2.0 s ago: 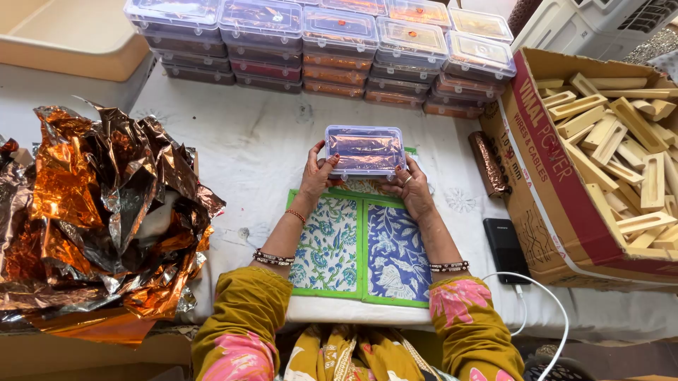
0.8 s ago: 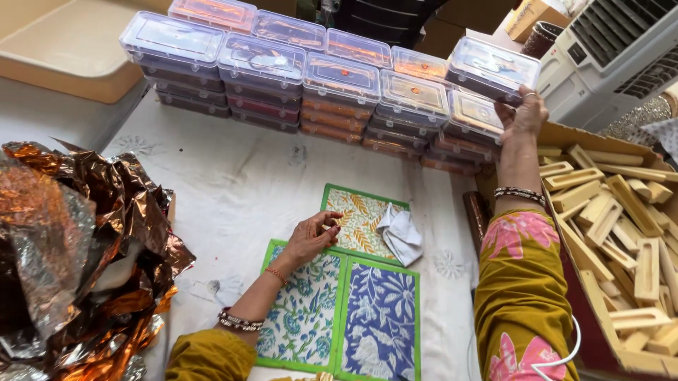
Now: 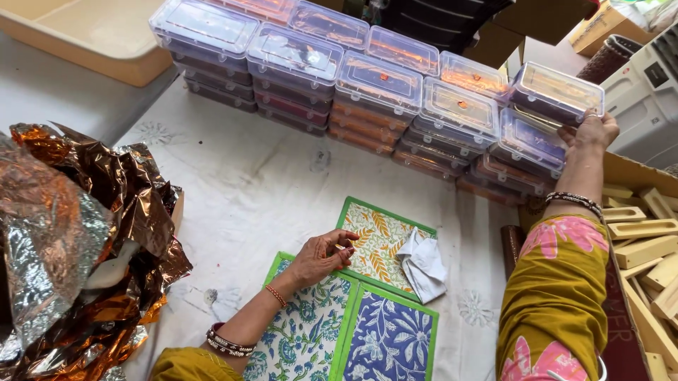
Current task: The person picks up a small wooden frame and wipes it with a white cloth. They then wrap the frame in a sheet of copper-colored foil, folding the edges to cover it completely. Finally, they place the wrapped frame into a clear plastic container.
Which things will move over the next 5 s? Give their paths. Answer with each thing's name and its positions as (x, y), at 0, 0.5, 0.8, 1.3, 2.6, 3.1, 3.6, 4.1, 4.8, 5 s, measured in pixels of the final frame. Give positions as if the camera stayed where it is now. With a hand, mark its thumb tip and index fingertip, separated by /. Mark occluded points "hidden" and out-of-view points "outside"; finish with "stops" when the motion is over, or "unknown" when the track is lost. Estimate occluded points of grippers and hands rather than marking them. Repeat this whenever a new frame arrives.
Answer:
clear plastic container with foil-wrapped pieces: (557, 94) (555, 93) (558, 94) (556, 96) (551, 110) stops
small wooden frame: hidden hidden hidden hidden hidden hidden hidden hidden outside (627, 214)
small wooden frame: hidden hidden hidden hidden hidden hidden hidden hidden outside (651, 251)
right hand: (594, 107)/(594, 108) (582, 114)/(605, 103) (510, 98)/(523, 82) (505, 109)/(520, 94) (677, 328)/outside (615, 303)/(624, 299) (653, 296)/(660, 303) (605, 302)/(621, 290) outside (661, 262)/(677, 262)

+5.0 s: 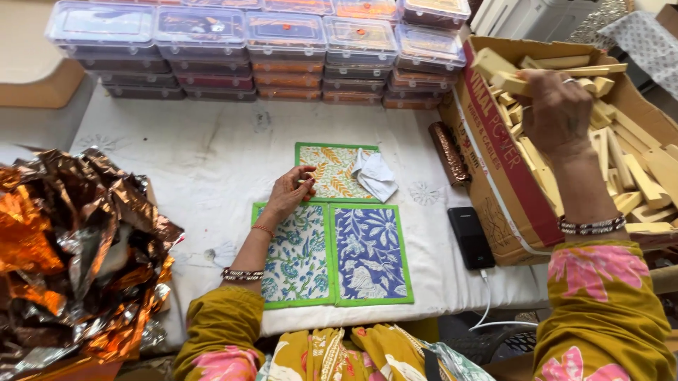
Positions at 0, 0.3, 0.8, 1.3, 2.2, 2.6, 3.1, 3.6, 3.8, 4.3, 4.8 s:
white wiping cloth: (374, 175) (374, 175) (374, 175) (367, 170) (375, 153) (376, 143) (336, 162) (306, 176) (340, 161) (310, 177) (349, 147)
small wooden frame: (492, 64) (353, 135) (305, 161) (320, 170) (307, 164) (310, 166) (312, 182) (332, 169) (313, 176) (345, 175) (323, 177)
small wooden frame: (512, 84) (366, 142) (315, 172) (326, 182) stops
left hand: (312, 178)/(315, 169) (303, 168)/(305, 160) (302, 167)/(296, 159) (304, 173)/(298, 163) (299, 172)/(293, 162) (297, 171)/(297, 160) (307, 178)/(302, 156) (311, 183)/(305, 167) (313, 182)/(305, 168) (318, 187)/(310, 172) (314, 179)/(306, 172)
right hand: (520, 89)/(531, 85) (386, 136)/(382, 129) (328, 168)/(327, 154) (366, 166)/(373, 155) (382, 165)/(373, 148) (378, 155)/(371, 141) (341, 172)/(334, 157) (320, 184)/(307, 169) (346, 169)/(339, 156) (321, 184)/(310, 170) (358, 160)/(354, 148)

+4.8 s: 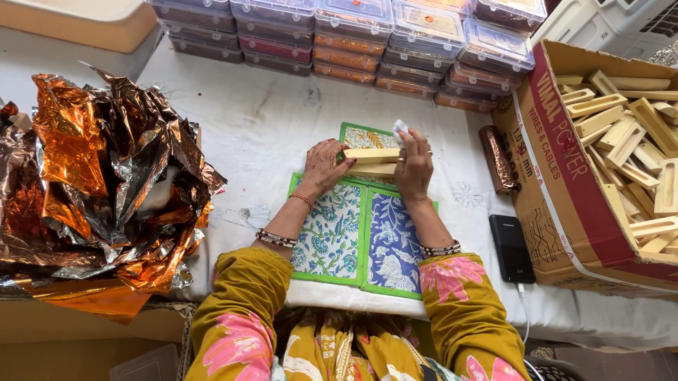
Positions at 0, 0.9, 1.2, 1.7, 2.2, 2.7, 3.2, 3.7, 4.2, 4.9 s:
white wiping cloth: (399, 130) (378, 140) (393, 137) (378, 150) (357, 155) (391, 145) (351, 151) (400, 135) stops
small wooden frame: (372, 153) (362, 141) (362, 141) (362, 141) (362, 141) (362, 141) (362, 141) (367, 146) (371, 147) (376, 153)
small wooden frame: (372, 168) (361, 166) (365, 161) (358, 159) (361, 160) (364, 160) (349, 165) (375, 165) stops
left hand: (354, 159)/(347, 152) (346, 165)/(344, 148) (349, 173)/(339, 153) (352, 175)/(343, 158) (363, 163)/(355, 146) (351, 171)/(346, 150) (351, 176)/(344, 154) (359, 163)/(354, 152) (351, 158)/(351, 146) (357, 163)/(362, 142)
right hand: (404, 147)/(402, 133) (390, 151)/(381, 138) (399, 153)/(389, 137) (378, 162)/(375, 150) (372, 160)/(365, 146) (387, 148)/(384, 135) (360, 167)/(358, 149) (412, 153)/(409, 129) (410, 151)/(407, 128) (414, 155)/(408, 141)

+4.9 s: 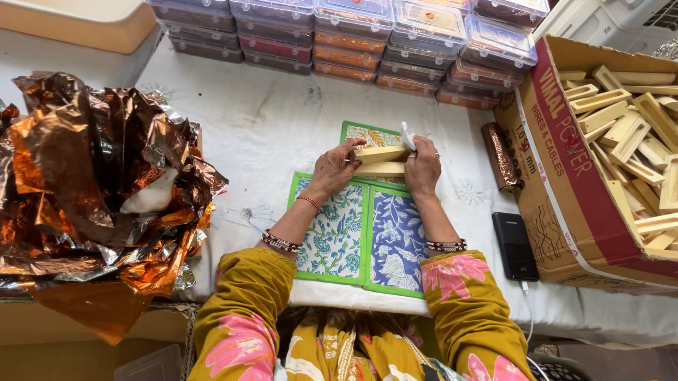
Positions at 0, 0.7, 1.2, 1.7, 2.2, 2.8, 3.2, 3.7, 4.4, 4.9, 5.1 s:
white wiping cloth: (407, 137) (378, 137) (405, 138) (382, 145) (372, 146) (392, 140) (394, 145) (391, 137) (387, 141) (403, 142) (381, 142)
small wooden frame: (379, 153) (369, 157) (380, 151) (370, 153) (355, 147) (365, 144) (368, 143) (372, 156) (372, 158) (374, 157) (368, 158)
small wooden frame: (379, 168) (369, 168) (377, 165) (371, 166) (365, 162) (377, 159) (377, 159) (376, 167) hidden hidden hidden
left hand: (359, 163)/(364, 142) (364, 179)/(359, 129) (364, 177)/(363, 156) (363, 179)/(359, 162) (361, 175)/(355, 155) (360, 162)/(353, 160) (357, 157)/(349, 155) (358, 174)/(361, 132) (358, 172)/(360, 149) (348, 167)/(361, 145) (344, 165)/(356, 143)
right hand: (416, 155)/(411, 140) (396, 154)/(387, 139) (414, 157)/(408, 143) (401, 160)/(389, 148) (392, 160)/(381, 147) (405, 156)/(396, 144) (408, 159)/(399, 149) (406, 153)/(396, 140) (405, 159)/(395, 146) (416, 157)/(409, 144) (402, 154)/(393, 143)

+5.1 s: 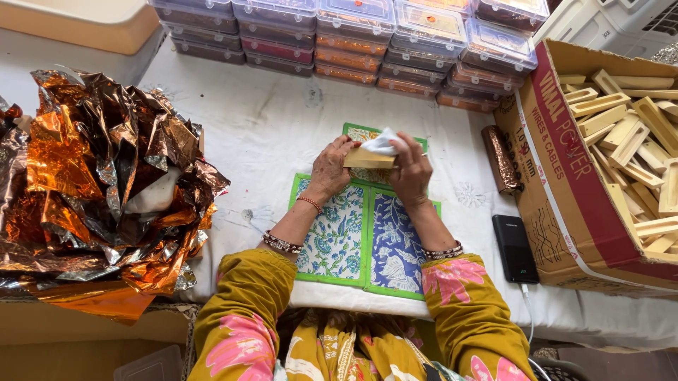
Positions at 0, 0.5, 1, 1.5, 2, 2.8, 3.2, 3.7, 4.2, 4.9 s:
white wiping cloth: (381, 142) (396, 144) (379, 147) (368, 149) (394, 146) (366, 150) (403, 136) (372, 147) (364, 146) (435, 160)
small wooden frame: (369, 158) (373, 155) (365, 156) (364, 162) (376, 155) (382, 143) (373, 156) (359, 154) (362, 158) (374, 152)
small wooden frame: hidden (375, 164) (370, 165) (364, 171) (378, 169) (357, 165) (378, 164) (362, 162) (367, 162) (374, 160)
left hand: (344, 165)/(356, 143) (354, 173)/(356, 151) (359, 168)/(357, 151) (352, 151)/(350, 156) (365, 165)/(360, 160) (359, 171)/(356, 149) (362, 167)/(360, 156) (358, 172)/(350, 148) (354, 174)/(352, 149) (352, 168)/(354, 142)
right hand: (402, 154)/(394, 143) (412, 157)/(404, 146) (398, 157)/(388, 149) (389, 153)/(382, 148) (405, 156)/(401, 146) (377, 157)/(372, 141) (411, 156)/(406, 135) (389, 163)/(377, 146) (386, 160)/(372, 141) (405, 149)/(411, 132)

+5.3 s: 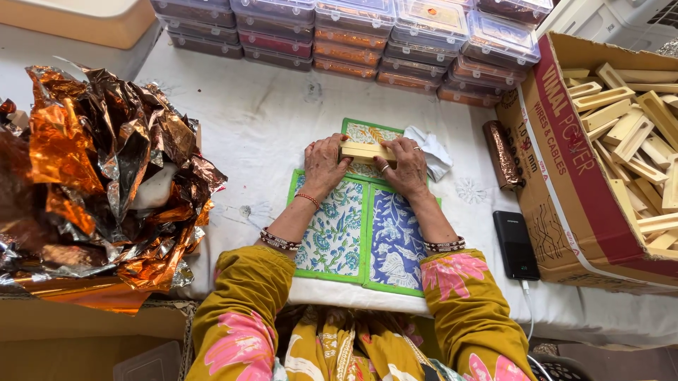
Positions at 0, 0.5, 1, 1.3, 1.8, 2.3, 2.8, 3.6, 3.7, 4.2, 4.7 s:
small wooden frame: (363, 147) (363, 151) (378, 139) (376, 143) (371, 164) (373, 164) (369, 163) (365, 165) (366, 161) (365, 161) (371, 158)
left hand: (349, 160)/(345, 138) (348, 159)/(346, 137) (345, 152)/(343, 134) (343, 151)/(341, 142) (336, 150)/(350, 139) (362, 172)/(360, 147) (359, 174)/(363, 141) (355, 143)/(356, 130) (348, 135)/(353, 127) (364, 166)/(363, 135) (360, 166)/(365, 142)
right hand: (376, 159)/(384, 142) (378, 157)/(386, 152) (398, 142)/(402, 146) (401, 140)/(405, 147) (392, 143)/(397, 149) (397, 143)/(401, 149) (391, 145)/(386, 148) (367, 164)/(375, 147) (380, 150)/(383, 143) (379, 155)/(379, 144) (372, 162)/(375, 147)

